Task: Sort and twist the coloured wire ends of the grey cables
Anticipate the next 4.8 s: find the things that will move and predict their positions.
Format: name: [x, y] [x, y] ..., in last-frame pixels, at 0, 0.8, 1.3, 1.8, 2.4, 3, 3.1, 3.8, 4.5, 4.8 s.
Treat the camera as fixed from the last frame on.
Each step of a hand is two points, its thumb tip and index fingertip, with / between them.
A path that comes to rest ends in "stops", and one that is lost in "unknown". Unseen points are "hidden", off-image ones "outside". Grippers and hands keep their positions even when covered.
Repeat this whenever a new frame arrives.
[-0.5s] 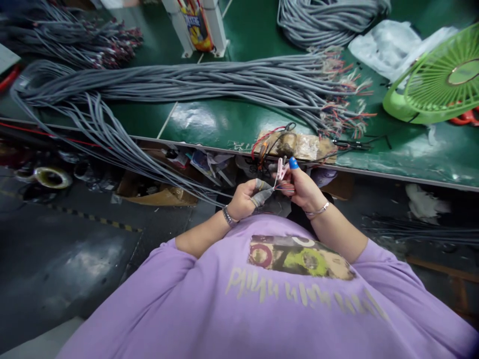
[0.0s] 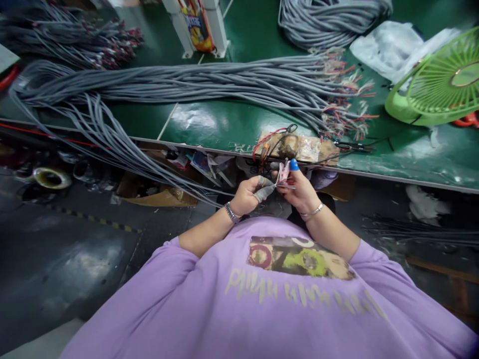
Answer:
grey cable with coloured wire ends: hidden hidden hidden [265, 108] [257, 116] [191, 174] [193, 173] [196, 173] [201, 176] [199, 177]
left hand: [275, 189]/[272, 189] [276, 207]/[270, 205] [262, 200]/[265, 189] [273, 124]/[280, 115] [266, 120]/[258, 122] [240, 209]/[236, 218] [245, 202]/[241, 212] [267, 211]/[258, 216] [267, 222]/[263, 217] [272, 217]/[267, 211]
right hand: [292, 155]/[279, 171] [299, 161]/[290, 178] [311, 166]/[305, 176] [329, 142]/[324, 152] [328, 143]/[325, 151] [316, 160]/[312, 157] [297, 189]/[291, 174] [268, 211]/[270, 208] [282, 189]/[289, 199] [273, 213]/[283, 220]

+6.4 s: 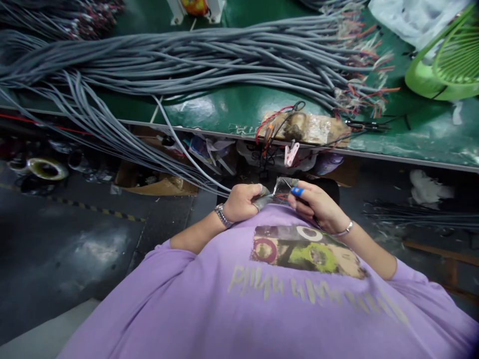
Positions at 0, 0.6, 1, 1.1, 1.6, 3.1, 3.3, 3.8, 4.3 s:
grey cable with coloured wire ends: [195, 163] [195, 164] [201, 153] [198, 156] [194, 158] [194, 151] [194, 153] [197, 150] [198, 151]
left hand: [269, 200]/[267, 199] [268, 201]/[266, 200] [270, 213]/[266, 211] [269, 214]/[266, 210] [269, 202]/[266, 200] [262, 213]/[263, 208] [268, 200]/[269, 196] [285, 175]/[279, 174] [290, 176]/[282, 175]
right hand: [290, 188]/[295, 200] [285, 190]/[289, 198] [301, 177]/[300, 177] [302, 177]/[303, 181] [289, 190]/[299, 201] [280, 180]/[288, 191] [306, 159]/[305, 173] [298, 138]/[286, 159] [298, 136]/[286, 155]

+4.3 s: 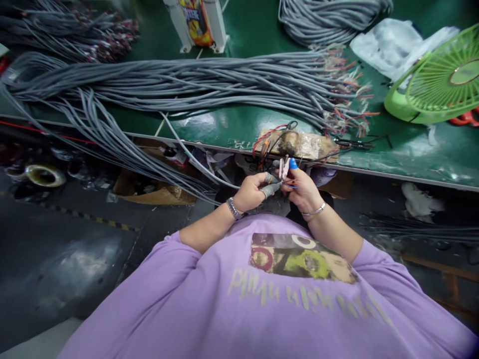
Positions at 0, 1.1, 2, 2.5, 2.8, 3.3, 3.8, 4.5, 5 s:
grey cable with coloured wire ends: hidden hidden hidden [260, 110] [261, 109] [237, 42] [198, 161] [195, 170] [199, 169]
left hand: [284, 189]/[278, 187] [278, 189]/[276, 186] [253, 190]/[255, 183] [273, 113]/[273, 103] [271, 115]/[269, 112] [254, 31]/[250, 44] [295, 218]/[287, 214] [254, 207]/[249, 215] [262, 196]/[262, 205]
right hand: [291, 152]/[281, 169] [294, 151]/[282, 171] [292, 178]/[292, 186] [286, 192]/[283, 205] [284, 194]/[279, 198] [282, 194]/[280, 200] [276, 198]/[281, 204] [262, 203]/[255, 182] [267, 199]/[267, 189]

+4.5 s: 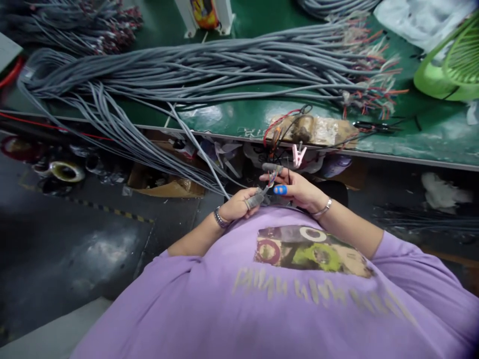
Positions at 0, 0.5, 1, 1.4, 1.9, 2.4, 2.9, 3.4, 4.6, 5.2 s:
grey cable with coloured wire ends: [206, 160] [208, 158] [205, 165] [204, 169] [203, 171] [206, 169] [207, 166] stops
left hand: [266, 196]/[261, 204] [275, 185]/[274, 194] [279, 205]/[276, 204] [279, 202]/[274, 201] [279, 202]/[274, 202] [285, 199]/[278, 195] [285, 205]/[279, 201] [293, 173]/[286, 172] [288, 188]/[284, 184] [292, 182]/[284, 177]
right hand: [274, 192]/[266, 171] [280, 188]/[279, 177] [276, 191]/[277, 183] [287, 185]/[296, 196] [277, 191]/[291, 200] [307, 169]/[304, 187] [303, 161]/[311, 176] [311, 137]/[295, 161] [313, 135]/[295, 157] [306, 143]/[297, 169]

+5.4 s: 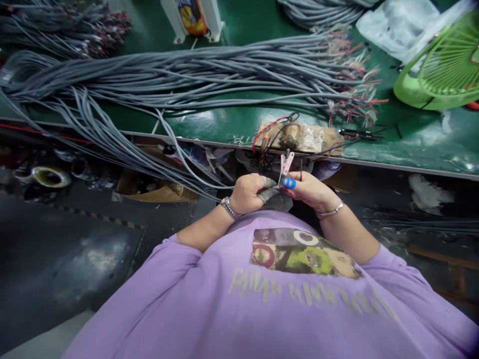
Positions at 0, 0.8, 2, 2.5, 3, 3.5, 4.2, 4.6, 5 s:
grey cable with coloured wire ends: [196, 172] [195, 173] [198, 172] [198, 172] [195, 178] [200, 181] hidden hidden hidden
grey cable with coloured wire ends: hidden hidden hidden hidden hidden [232, 106] [251, 80] [207, 168] [195, 169]
left hand: [278, 193]/[272, 190] [276, 202]/[268, 199] [282, 183]/[273, 180] [282, 186]/[273, 184] [269, 202]/[265, 200] [241, 121]/[241, 109] [267, 76]/[263, 74] [284, 232]/[280, 228] [254, 203]/[251, 214]
right hand: [282, 181]/[289, 191] [272, 196]/[282, 198] [290, 146]/[282, 163] [298, 148]/[282, 167] [298, 155]/[291, 171] [290, 169]/[289, 176] [285, 176]/[286, 181] [274, 181]/[278, 187] [270, 197]/[265, 177]

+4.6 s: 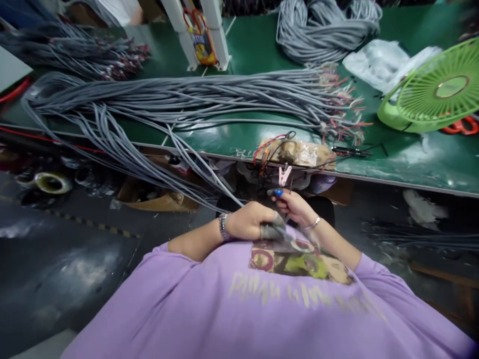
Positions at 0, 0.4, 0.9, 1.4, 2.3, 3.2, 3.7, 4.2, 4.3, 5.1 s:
grey cable with coloured wire ends: [213, 177] [201, 178] [203, 177] [202, 177] [202, 176] [202, 176] [198, 176] [201, 174] [198, 174] [201, 180]
left hand: [283, 239]/[279, 236] [254, 211]/[251, 223] [265, 206]/[263, 208] [243, 191]/[246, 195] [250, 195]/[252, 201] [253, 198]/[252, 204] [245, 195]/[247, 200] [244, 208]/[248, 212] [244, 208]/[246, 208] [262, 212]/[256, 214]
right hand: [273, 191]/[277, 197] [270, 206]/[265, 188] [269, 200]/[267, 199] [262, 199]/[262, 202] [256, 201]/[264, 200] [258, 195]/[261, 186] [257, 205]/[256, 196] [267, 200]/[269, 203] [271, 194]/[278, 203] [271, 212]/[267, 210]

